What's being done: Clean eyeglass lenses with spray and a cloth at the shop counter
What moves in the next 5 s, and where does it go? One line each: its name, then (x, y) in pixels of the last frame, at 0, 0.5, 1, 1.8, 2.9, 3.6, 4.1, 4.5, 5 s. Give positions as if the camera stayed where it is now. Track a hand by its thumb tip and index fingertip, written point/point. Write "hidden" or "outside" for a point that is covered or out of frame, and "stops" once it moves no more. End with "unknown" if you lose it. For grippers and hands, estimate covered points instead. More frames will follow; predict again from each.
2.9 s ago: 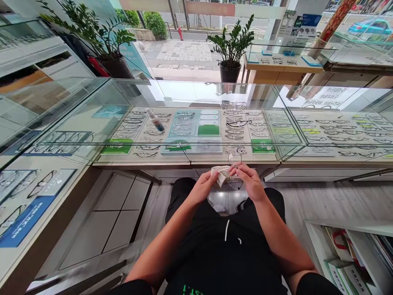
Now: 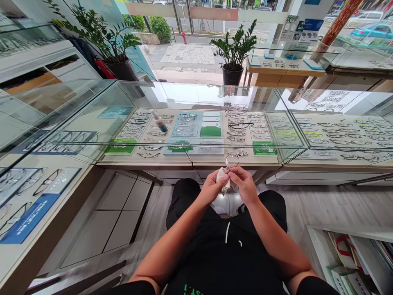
beige cleaning cloth: (223, 179) (223, 181) (229, 185) (227, 182) (230, 186) (230, 186) (230, 185) (228, 185) (232, 185)
left hand: (228, 176)/(231, 176) (230, 179)/(231, 179) (230, 181)/(234, 180) (233, 184)/(233, 182) (236, 183)/(236, 182) (233, 181)/(232, 185) (230, 177)/(229, 186) (235, 182)/(233, 184) (236, 182)/(235, 182)
right hand: (230, 172)/(227, 174) (230, 173)/(228, 175) (233, 173)/(233, 175) (232, 173)/(233, 175) (235, 172)/(235, 175) (234, 173)/(234, 175) (233, 174)/(233, 177) (234, 175)/(234, 176) (234, 171)/(236, 174)

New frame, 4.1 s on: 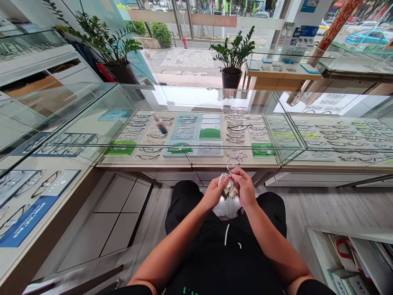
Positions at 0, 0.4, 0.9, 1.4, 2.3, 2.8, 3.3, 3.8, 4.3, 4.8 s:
beige cleaning cloth: (228, 185) (227, 185) (231, 185) (223, 175) (188, 131) stops
round black-rimmed eyeglasses: (233, 174) (234, 174) (234, 171) (237, 172) (238, 172) (228, 176) (227, 179) (224, 184) (223, 140) hidden
left hand: (229, 177)/(228, 187) (234, 183)/(232, 185) (235, 183)/(234, 183) (216, 164)/(221, 172) (213, 149)/(211, 134) (224, 169)/(226, 166) (224, 185)/(220, 158) (224, 186)/(220, 171) (224, 150)/(214, 116) unknown
right hand: (232, 175)/(232, 177) (233, 176)/(233, 177) (233, 172)/(235, 175) (241, 163)/(240, 164) (239, 169)/(238, 173) (231, 175)/(230, 181) (230, 177)/(230, 182) (227, 179)/(228, 184) (250, 150)/(235, 142) unknown

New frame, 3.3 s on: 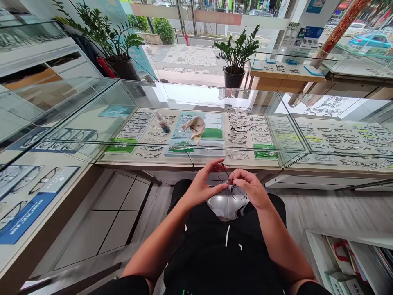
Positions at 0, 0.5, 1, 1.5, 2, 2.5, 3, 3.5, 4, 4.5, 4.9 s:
round black-rimmed eyeglasses: (231, 181) (228, 187) (234, 143) hidden hidden hidden hidden hidden hidden hidden hidden
left hand: (228, 187)/(225, 160) (228, 188)/(224, 173) (235, 154)/(224, 118) unknown
right hand: (234, 179)/(235, 184) (232, 182)/(232, 187) (264, 156)/(246, 146) unknown

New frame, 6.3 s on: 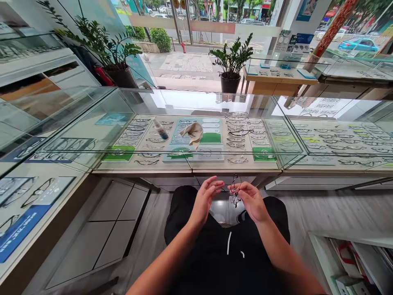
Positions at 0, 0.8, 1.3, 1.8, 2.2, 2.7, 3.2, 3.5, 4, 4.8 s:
round black-rimmed eyeglasses: (234, 189) (230, 187) (231, 186) (219, 180) (219, 130) (239, 124) (236, 129) stops
thin metal-framed eyeglasses: hidden hidden hidden hidden hidden hidden hidden (241, 119) (239, 116) (230, 107)
left hand: (216, 185)/(217, 179) (221, 191)/(219, 176) (232, 190)/(233, 189) (221, 179)/(219, 184) (215, 135)/(213, 138) (233, 121)/(233, 121) (238, 125)/(237, 126) (238, 124)/(238, 124) (237, 120)/(237, 119) (230, 101)/(228, 105)
right hand: (238, 191)/(237, 192) (235, 191)/(235, 193) (233, 187)/(231, 187) (244, 173)/(242, 165) (263, 138)/(273, 131) (260, 130)/(269, 123) (260, 128)/(269, 121) (260, 128)/(268, 121) (260, 127)/(268, 120) (263, 114)/(261, 115)

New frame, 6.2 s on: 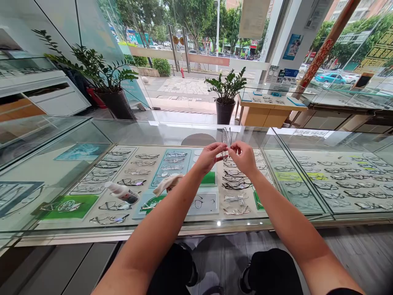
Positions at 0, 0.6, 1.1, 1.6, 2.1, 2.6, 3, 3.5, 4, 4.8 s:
left hand: (226, 145)/(226, 147) (224, 145)/(222, 150) (229, 149)/(227, 154) (219, 140)/(218, 144) (223, 142)/(221, 147) (227, 147)/(229, 149) (221, 143)/(220, 140) (200, 143)/(193, 142) (210, 145)/(208, 144) (209, 145)/(208, 144)
right hand: (230, 149)/(232, 153) (240, 140)/(238, 143) (233, 145)/(239, 131) (242, 146)/(241, 131) (235, 145)/(234, 144) (223, 153)/(223, 150) (228, 148)/(226, 142) (228, 149)/(226, 144) (227, 150)/(225, 145) (226, 151)/(224, 147)

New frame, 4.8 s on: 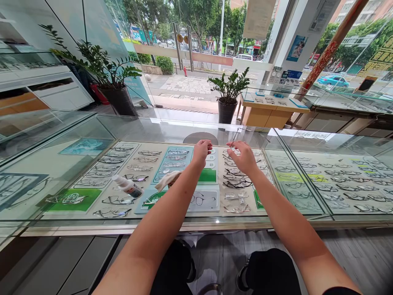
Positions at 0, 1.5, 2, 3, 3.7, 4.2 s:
thin metal-framed eyeglasses: (232, 143) (223, 153) stops
left hand: (211, 143)/(210, 143) (215, 147)/(215, 145) (217, 148)/(217, 147) (218, 150)/(218, 148) stops
right hand: (228, 149)/(226, 146) (219, 162)/(219, 161) stops

